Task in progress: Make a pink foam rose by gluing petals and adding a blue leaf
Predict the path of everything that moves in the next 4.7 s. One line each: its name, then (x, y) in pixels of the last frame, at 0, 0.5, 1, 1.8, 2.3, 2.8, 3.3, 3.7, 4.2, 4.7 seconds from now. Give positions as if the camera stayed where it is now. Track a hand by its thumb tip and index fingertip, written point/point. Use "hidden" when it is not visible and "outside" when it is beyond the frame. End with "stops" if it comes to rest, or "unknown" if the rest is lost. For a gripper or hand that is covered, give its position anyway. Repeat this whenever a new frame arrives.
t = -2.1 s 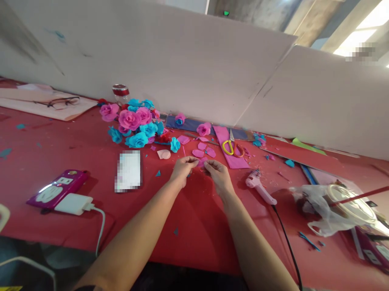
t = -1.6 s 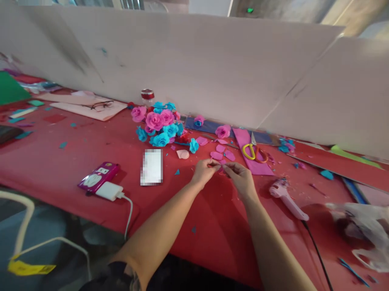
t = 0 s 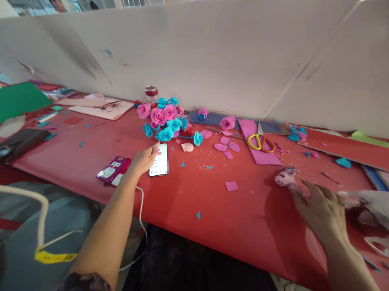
pink hot glue gun: (291, 183) (289, 181) (295, 185) (312, 196) (296, 197) (266, 201) (260, 201) (259, 202) (259, 201) (257, 195)
left hand: (158, 149)/(158, 143) (173, 164)/(178, 170) (155, 163)/(159, 157) (137, 143)/(148, 155) (204, 202)/(209, 201) (223, 200)/(226, 190) (224, 198)/(223, 188) (223, 197)/(226, 184) stops

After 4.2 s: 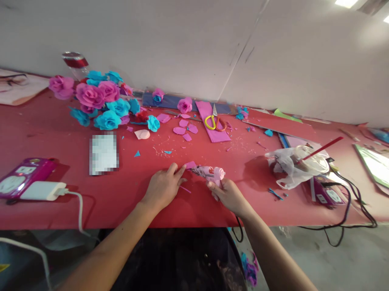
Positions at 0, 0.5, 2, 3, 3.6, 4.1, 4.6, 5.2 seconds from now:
pink hot glue gun: (210, 174) (209, 169) (230, 167) (239, 161) stops
small pink foam square: (191, 165) (191, 165) (191, 165) (190, 148) (194, 137) (194, 138) (194, 140) (193, 142)
thin pink stick: (185, 189) (185, 189) (185, 189) (176, 141) (184, 140) (185, 141) stops
left hand: (184, 179)/(185, 166) (184, 179)/(185, 167) (184, 179)/(184, 166) (175, 147)/(178, 146) (186, 141)/(185, 142) stops
right hand: (206, 182)/(215, 195) (205, 177)/(215, 191) (223, 174)/(228, 179) (197, 148)/(194, 148) (200, 137)/(199, 136) (200, 139)/(199, 137) (199, 139)/(200, 140) (198, 141)/(196, 141)

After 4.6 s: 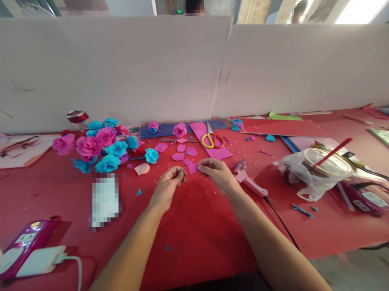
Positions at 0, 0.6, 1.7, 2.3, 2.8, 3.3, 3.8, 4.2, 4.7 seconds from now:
small pink foam square: (193, 168) (192, 170) (194, 172) (193, 177) (192, 182) (192, 178) (184, 163) stops
thin pink stick: (184, 172) (185, 173) (187, 171) (186, 174) (188, 179) (188, 177) hidden hidden hidden
left hand: (185, 173)/(185, 174) (185, 173)/(186, 173) (186, 173)/(189, 171) (186, 173)/(187, 174) (189, 180)/(190, 181) (188, 177)/(188, 180) (183, 169)/(182, 166) (183, 170)/(182, 169) (183, 171)/(184, 170)
right hand: (197, 167)/(198, 166) (197, 168)/(195, 167) (199, 168)/(196, 167) (196, 170)/(195, 171) (195, 175)/(193, 176) (195, 171)/(193, 168) (181, 180)/(180, 177) (184, 179)/(180, 180) (185, 179)/(182, 182)

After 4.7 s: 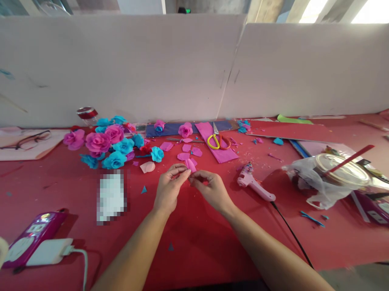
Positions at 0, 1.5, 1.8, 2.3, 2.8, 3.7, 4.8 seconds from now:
right hand: (191, 179)/(189, 182) (194, 174)/(193, 174) (193, 175)/(192, 175) (193, 175)/(191, 178) (192, 176)/(189, 178) (190, 179)/(188, 181) (187, 181)/(187, 183)

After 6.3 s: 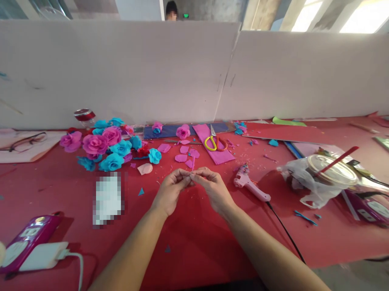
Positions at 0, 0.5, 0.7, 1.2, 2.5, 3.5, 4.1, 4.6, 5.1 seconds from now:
small pink foam square: (193, 163) (198, 162) (199, 164) (199, 167) (196, 170) (195, 170) (196, 172) (194, 170) hidden
left hand: (193, 177)/(191, 176) (195, 179)/(193, 177) (197, 181)/(197, 180) stops
right hand: (192, 175)/(191, 176) (196, 170)/(195, 168) (196, 170)/(195, 174) (195, 172)/(190, 175) (194, 175)/(187, 174) (193, 176)/(189, 171) (196, 175)/(193, 176) (195, 173)/(188, 173) (194, 173)/(193, 176)

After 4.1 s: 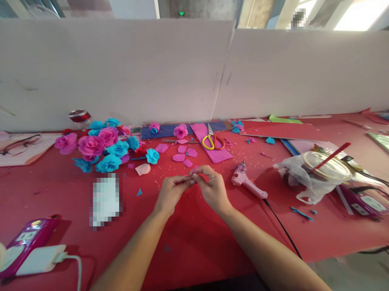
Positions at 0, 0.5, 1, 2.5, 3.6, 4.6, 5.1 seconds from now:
thin pink stick: (192, 176) (191, 174) hidden (171, 163) (170, 166) (176, 173) (182, 181)
left hand: (196, 182)/(197, 176) (194, 180)/(194, 176) (196, 181)/(196, 176) (180, 172)/(177, 169) stops
right hand: (194, 174)/(191, 176) (193, 173)/(186, 173) (192, 173)/(191, 175) (187, 182)/(180, 179) (186, 186)/(183, 187) stops

